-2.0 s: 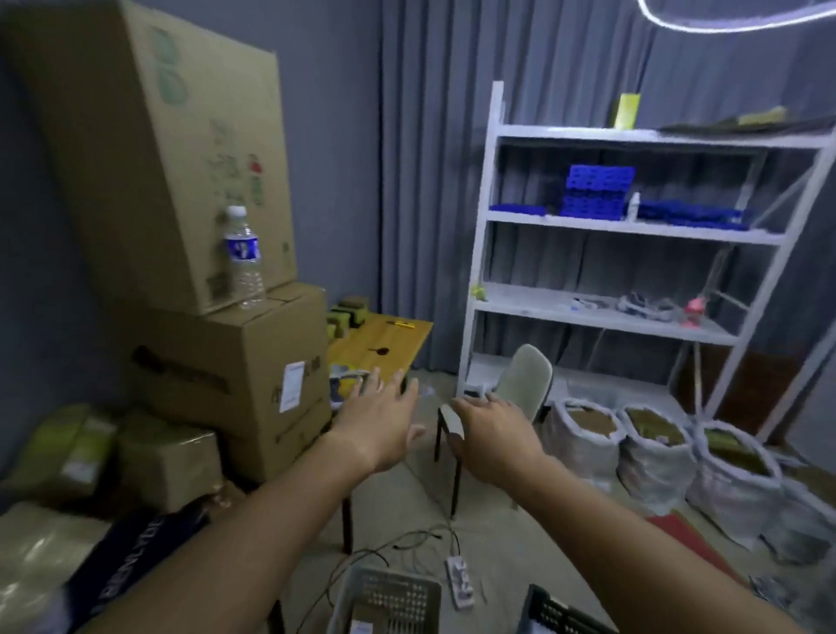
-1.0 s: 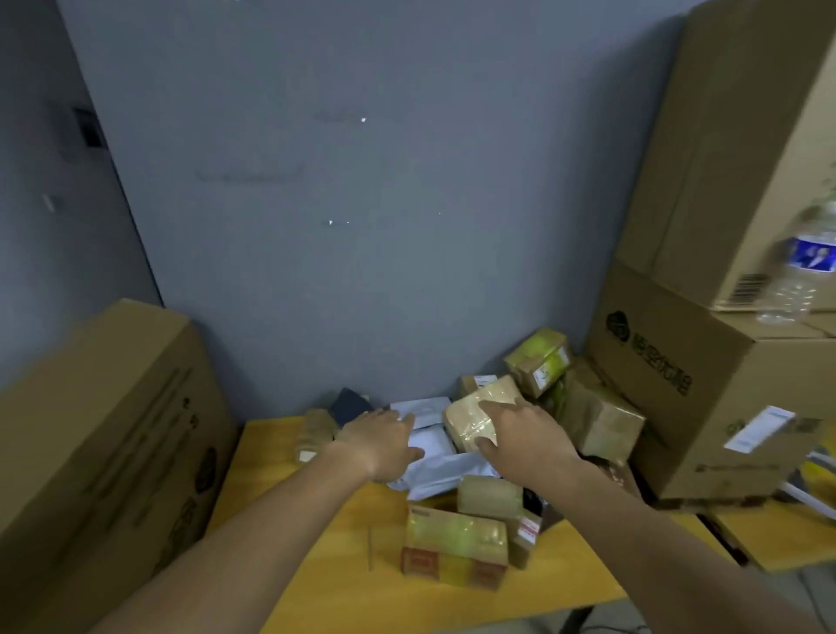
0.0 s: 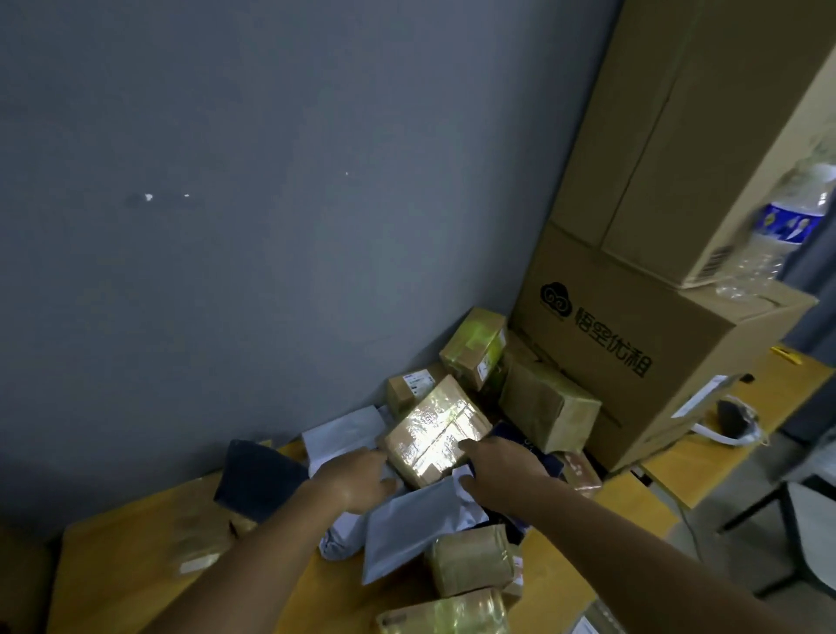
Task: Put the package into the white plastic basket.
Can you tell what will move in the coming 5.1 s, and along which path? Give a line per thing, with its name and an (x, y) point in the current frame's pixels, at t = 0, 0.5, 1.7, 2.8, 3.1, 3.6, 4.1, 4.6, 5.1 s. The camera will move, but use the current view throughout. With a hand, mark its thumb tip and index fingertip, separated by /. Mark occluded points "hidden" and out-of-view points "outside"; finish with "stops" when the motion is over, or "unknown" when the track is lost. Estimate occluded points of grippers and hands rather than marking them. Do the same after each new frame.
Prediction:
flat cardboard box with yellow tape: (435, 431) (439, 431) (421, 360) (354, 317) (356, 303) (316, 315) (297, 351) (317, 335) (404, 348)
left hand: (400, 477)/(386, 460) (414, 448)/(389, 439) (390, 409)/(374, 346) (260, 358)/(292, 366) (238, 341)/(261, 342) (157, 267)/(174, 227) (127, 248)/(150, 222) (158, 379)/(197, 348) (265, 380)/(292, 354)
right hand: (463, 466)/(461, 445) (485, 439)/(481, 427) (421, 353)/(425, 381) (416, 304)/(412, 301) (424, 312)/(419, 306) (415, 333)/(413, 315) (383, 357)/(374, 338) (384, 359)/(378, 346) (474, 379)/(463, 368)

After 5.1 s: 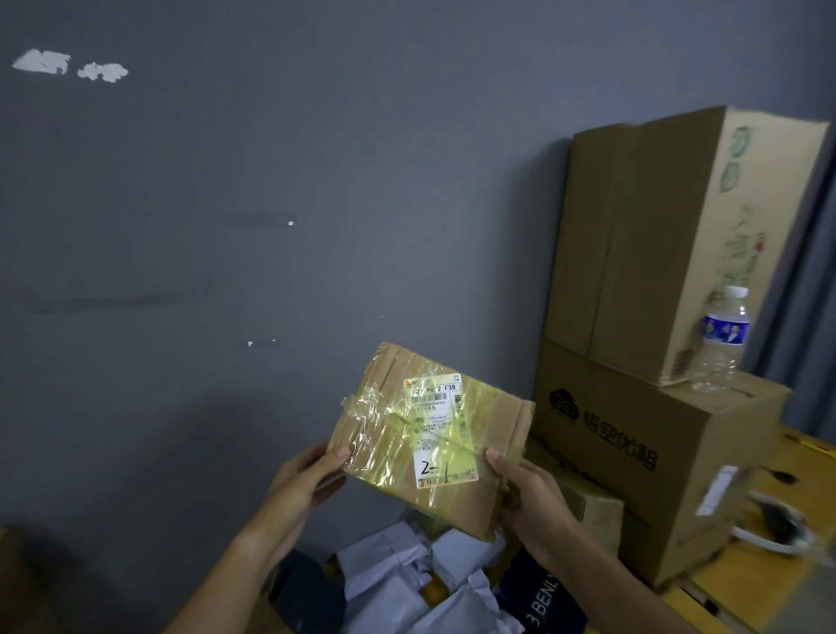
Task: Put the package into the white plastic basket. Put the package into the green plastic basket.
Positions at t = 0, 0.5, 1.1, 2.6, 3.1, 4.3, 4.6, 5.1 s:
flat cardboard box with yellow tape: (434, 441) (723, 550) outside outside outside outside stops
left hand: (348, 456)/(355, 447) (617, 525)/(617, 518) outside outside outside outside outside outside
right hand: (486, 458)/(478, 454) outside/(814, 614) outside outside outside outside outside outside

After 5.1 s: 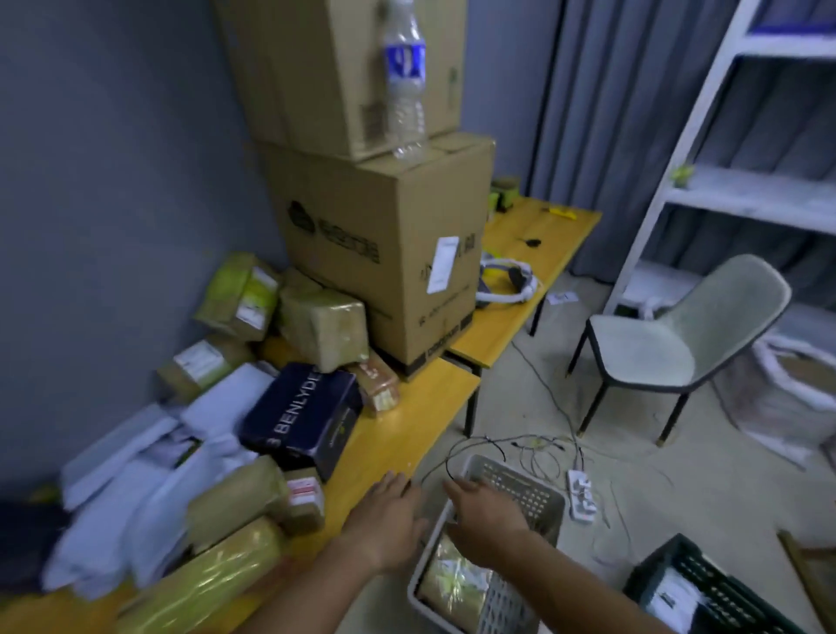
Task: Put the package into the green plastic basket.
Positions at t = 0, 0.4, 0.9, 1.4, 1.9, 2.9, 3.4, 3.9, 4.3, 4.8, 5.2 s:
small cardboard box with white label and green dot: (238, 499) (238, 499) (238, 499) (253, 487) (185, 434) outside outside outside outside outside outside
left hand: (424, 512)/(415, 480) (195, 578)/(195, 514) (156, 555)/(139, 495) (251, 502)/(248, 466) (176, 435)/(167, 403) outside outside outside outside outside outside
right hand: (446, 515)/(446, 473) (273, 565)/(275, 494) (212, 517)/(214, 469) (268, 433)/(263, 416) (217, 405)/(233, 379) outside outside outside outside outside outside

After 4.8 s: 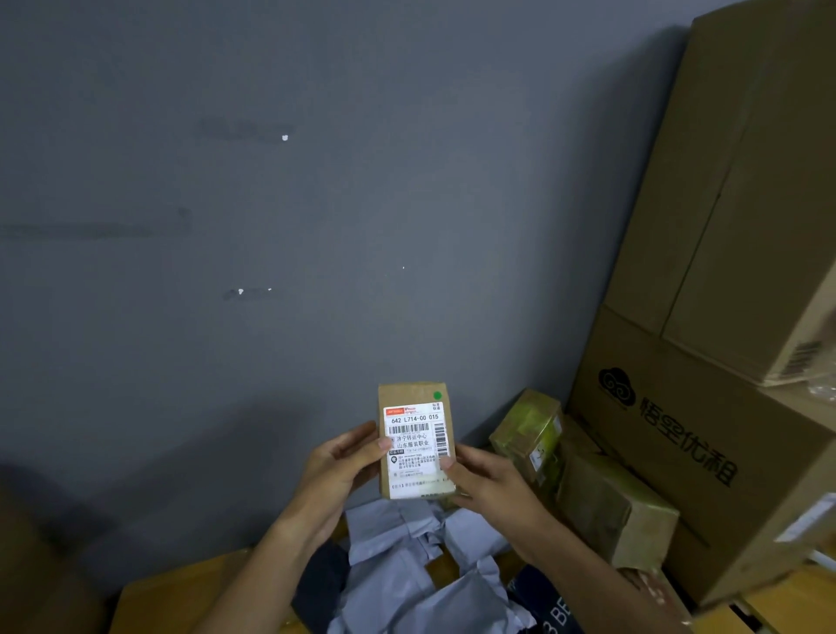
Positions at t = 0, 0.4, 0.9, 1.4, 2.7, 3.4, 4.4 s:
small cardboard box with white label and green dot: (415, 441) (448, 451) (654, 516) outside outside outside outside
left hand: (399, 443)/(393, 427) (419, 457)/(409, 435) (622, 525)/(605, 496) outside outside outside outside
right hand: (441, 463)/(432, 446) (474, 475)/(465, 463) (689, 560)/(677, 540) outside outside outside outside

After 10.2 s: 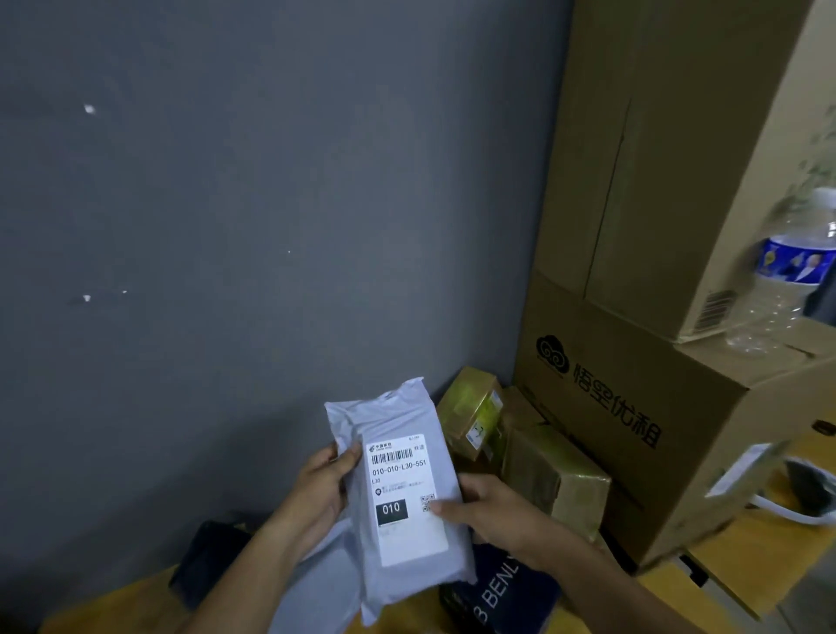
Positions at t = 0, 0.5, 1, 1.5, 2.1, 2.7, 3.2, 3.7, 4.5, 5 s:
grey plastic mailer with 010 label: (401, 494) (444, 457) (525, 500) outside hidden hidden outside outside outside outside
left hand: (361, 449)/(374, 448) (420, 497)/(419, 491) (487, 535)/(492, 522) outside unknown
right hand: (430, 504)/(424, 491) (468, 476)/(466, 463) (558, 521)/(551, 506) outside unknown

